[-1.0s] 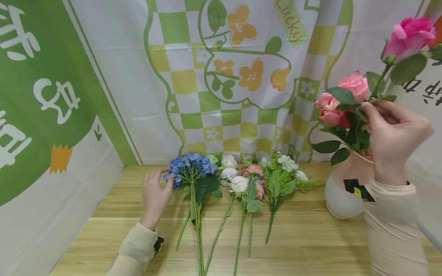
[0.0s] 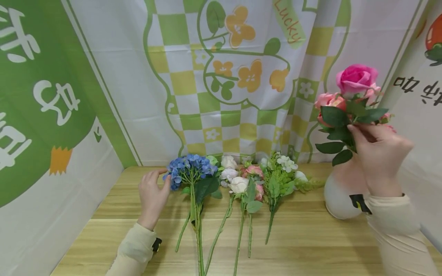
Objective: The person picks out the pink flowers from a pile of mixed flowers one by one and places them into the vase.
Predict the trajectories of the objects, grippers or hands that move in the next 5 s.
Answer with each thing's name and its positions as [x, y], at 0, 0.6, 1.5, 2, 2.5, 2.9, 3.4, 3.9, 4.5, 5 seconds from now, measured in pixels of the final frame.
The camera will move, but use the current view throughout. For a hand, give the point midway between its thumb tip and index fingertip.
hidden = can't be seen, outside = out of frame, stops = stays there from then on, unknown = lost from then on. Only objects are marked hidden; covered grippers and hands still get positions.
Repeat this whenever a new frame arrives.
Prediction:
magenta rose stem: [356, 90] [348, 103] [340, 110] [336, 109] [337, 109] stops
left hand: [165, 173] [164, 173] [164, 173] [163, 173] [163, 174] [172, 170] [199, 162] [213, 160] [242, 169] [247, 178]
right hand: [343, 122] [344, 132] [345, 143] [340, 139] [342, 141] [346, 145] [312, 150] [289, 152] stops

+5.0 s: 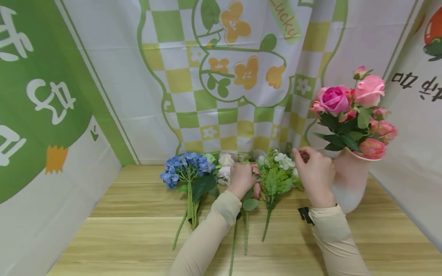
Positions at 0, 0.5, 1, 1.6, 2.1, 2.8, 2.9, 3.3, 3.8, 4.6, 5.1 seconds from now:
coral pink peony stem: [254, 188] [251, 188] [250, 188] [252, 187] [247, 173] [242, 162] [240, 163] [235, 163] [230, 162] [228, 162] [225, 160]
left hand: [244, 175] [238, 174] [237, 176] [238, 177] [237, 166] [228, 155] [227, 154] [221, 155] [218, 154] [216, 150] [214, 150]
right hand: [288, 150] [290, 149] [288, 150] [287, 150] [287, 150] [284, 151] [283, 151] [275, 151] [263, 152] [240, 162] [239, 167]

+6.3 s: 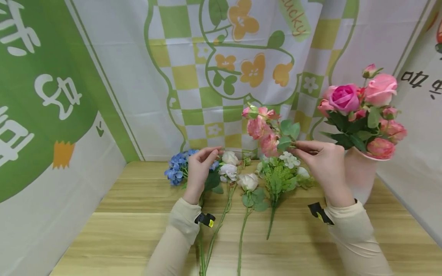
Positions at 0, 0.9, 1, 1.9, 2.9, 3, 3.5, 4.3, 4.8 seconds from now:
coral pink peony stem: [274, 138] [284, 115] [285, 113] [311, 99] [345, 90] [344, 93] [344, 98] [342, 107] [345, 111]
left hand: [213, 149] [184, 164] [181, 166] [167, 173] stops
right hand: [283, 146] [297, 121] [298, 119] [321, 108] [343, 109] [343, 111] [343, 119] [343, 130] [345, 135]

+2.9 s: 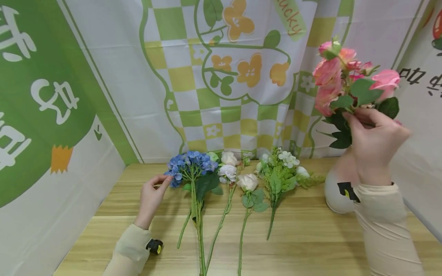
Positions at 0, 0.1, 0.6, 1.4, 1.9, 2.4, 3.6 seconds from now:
coral pink peony stem: [342, 88] [341, 91] [341, 96] [339, 105] [342, 109] [341, 108] [340, 105]
right hand: [340, 108] [340, 110] [340, 118] [341, 129] [343, 133] [340, 132] [335, 129]

